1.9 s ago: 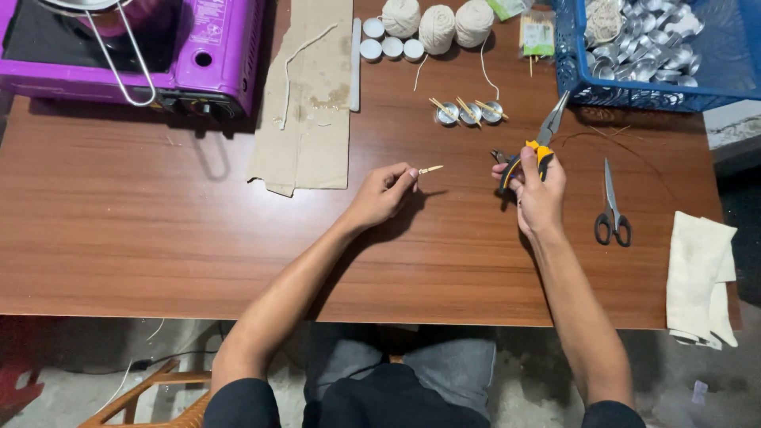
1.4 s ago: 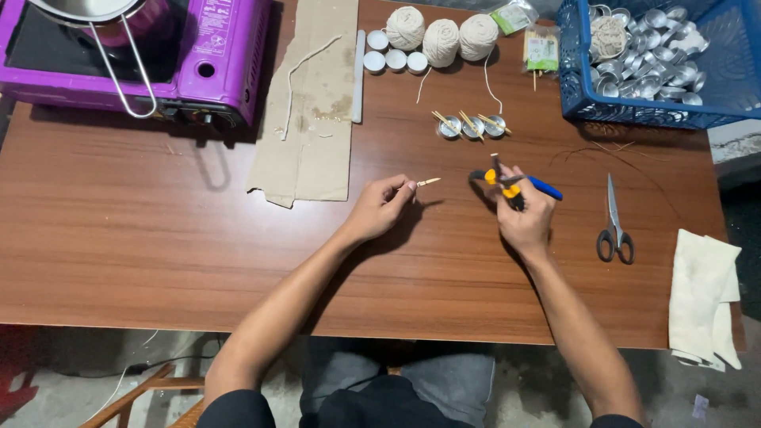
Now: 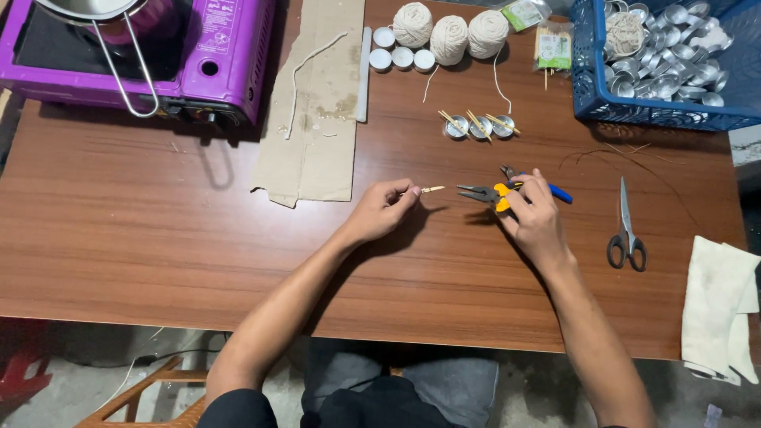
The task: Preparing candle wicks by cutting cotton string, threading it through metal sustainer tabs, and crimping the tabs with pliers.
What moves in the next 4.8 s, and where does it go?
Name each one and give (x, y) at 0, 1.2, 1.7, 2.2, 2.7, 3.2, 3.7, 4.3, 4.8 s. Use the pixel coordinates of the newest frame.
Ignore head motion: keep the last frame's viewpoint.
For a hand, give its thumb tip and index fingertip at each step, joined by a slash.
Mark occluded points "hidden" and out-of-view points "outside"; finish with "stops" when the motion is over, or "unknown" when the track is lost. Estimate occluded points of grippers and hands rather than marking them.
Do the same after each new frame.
yellow and black needle-nose pliers: (501, 196) (491, 205) stops
wooden toothpick holder with wick: (423, 190) (434, 207) stops
left hand: (416, 190)/(410, 210) (427, 206)/(419, 221) (426, 207)/(420, 221) (428, 206)/(422, 221) (427, 206)/(422, 223) stops
right hand: (498, 200)/(507, 203) (491, 205)/(500, 210) (493, 203)/(501, 210) (494, 202)/(501, 210) (498, 202)/(503, 210) (495, 199)/(497, 183) (497, 204)/(496, 197) (500, 205)/(497, 200) (500, 203)/(497, 192)

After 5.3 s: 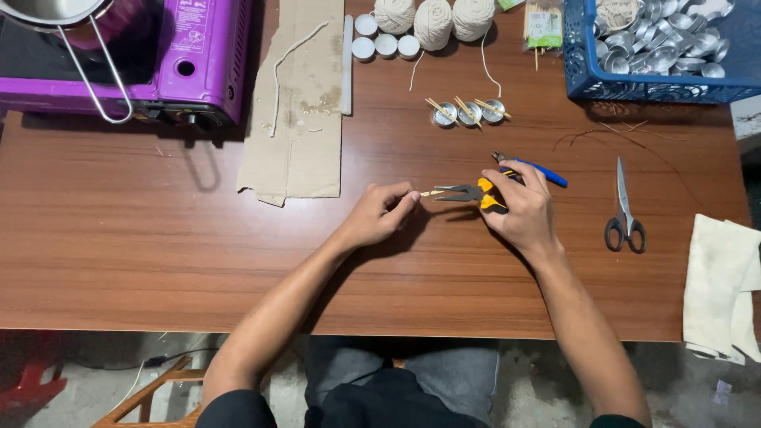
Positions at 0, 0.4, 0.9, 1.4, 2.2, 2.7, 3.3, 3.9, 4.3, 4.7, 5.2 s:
yellow and black needle-nose pliers: (485, 194) (485, 194) (470, 196) (474, 196) (462, 229) (453, 238) (453, 234) (449, 236) (450, 244) (450, 246) (449, 234)
wooden toothpick holder with wick: (423, 194) (431, 198) (436, 205) (437, 205) (413, 187) (419, 192) (421, 192) (419, 193) (425, 198) (428, 199) (417, 189)
left hand: (416, 194)/(410, 214) (426, 206)/(417, 216) (431, 214)/(425, 218) (430, 219)/(424, 221) (412, 195)/(402, 212) (418, 203)/(408, 216) (420, 202)/(411, 216) (420, 201)/(411, 215) (424, 206)/(415, 219) (427, 208)/(417, 222) (416, 197)/(406, 214)
right hand: (486, 193)/(485, 173) (457, 201)/(471, 181) (439, 206)/(454, 188) (442, 204)/(455, 189) (464, 246)/(445, 226) (457, 255)/(436, 239) (458, 252)/(434, 231) (454, 249)/(435, 234) (444, 265)/(439, 257) (443, 259)/(436, 260) (450, 261)/(427, 239)

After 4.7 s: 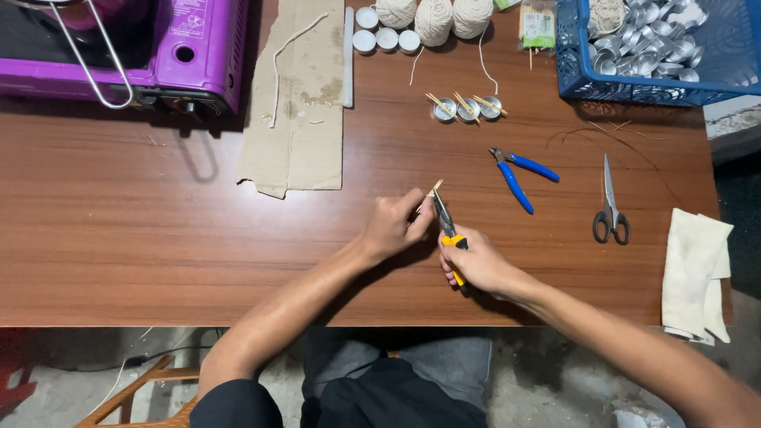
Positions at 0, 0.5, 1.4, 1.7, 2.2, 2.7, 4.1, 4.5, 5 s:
yellow and black needle-nose pliers: (452, 239) (451, 228) (548, 140) stops
wooden toothpick holder with wick: (430, 194) (420, 184) (417, 174) (419, 177) (426, 193) (428, 192) (422, 182) stops
left hand: (429, 203)/(419, 216) (419, 191)/(409, 208) (409, 177)/(407, 195) (413, 181)/(406, 198) (426, 196)/(417, 209) (425, 195)/(416, 208) (415, 182)/(412, 199) stops
right hand: (443, 253)/(436, 253) (451, 254)/(427, 233) (541, 152)/(544, 126) (538, 153)/(548, 124) (431, 192)/(426, 190) (433, 195)/(428, 190) (594, 38)/(612, 72) (595, 27)/(617, 56) (601, 55)/(610, 52)

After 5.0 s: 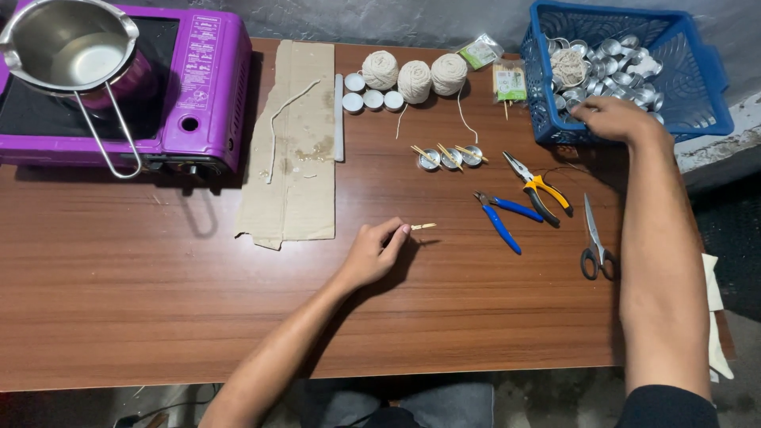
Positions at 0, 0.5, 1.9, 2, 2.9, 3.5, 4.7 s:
wooden toothpick holder with wick: (415, 227) (390, 202) (402, 216) (402, 217) (406, 157) stops
small aluminum tealight cup: hidden (532, 101) (404, 161) stops
left hand: (406, 228)/(407, 243) (381, 206)/(384, 224) (394, 214)/(394, 231) (393, 215)/(395, 231) (383, 205)/(392, 212) (381, 206)/(390, 211) (376, 217)/(389, 218)
right hand: (570, 107)/(579, 103) (531, 105)/(536, 94) (413, 215)/(412, 211) (416, 215)/(413, 212) (422, 164)/(424, 163) (407, 171)/(407, 166) (407, 207)/(414, 208)

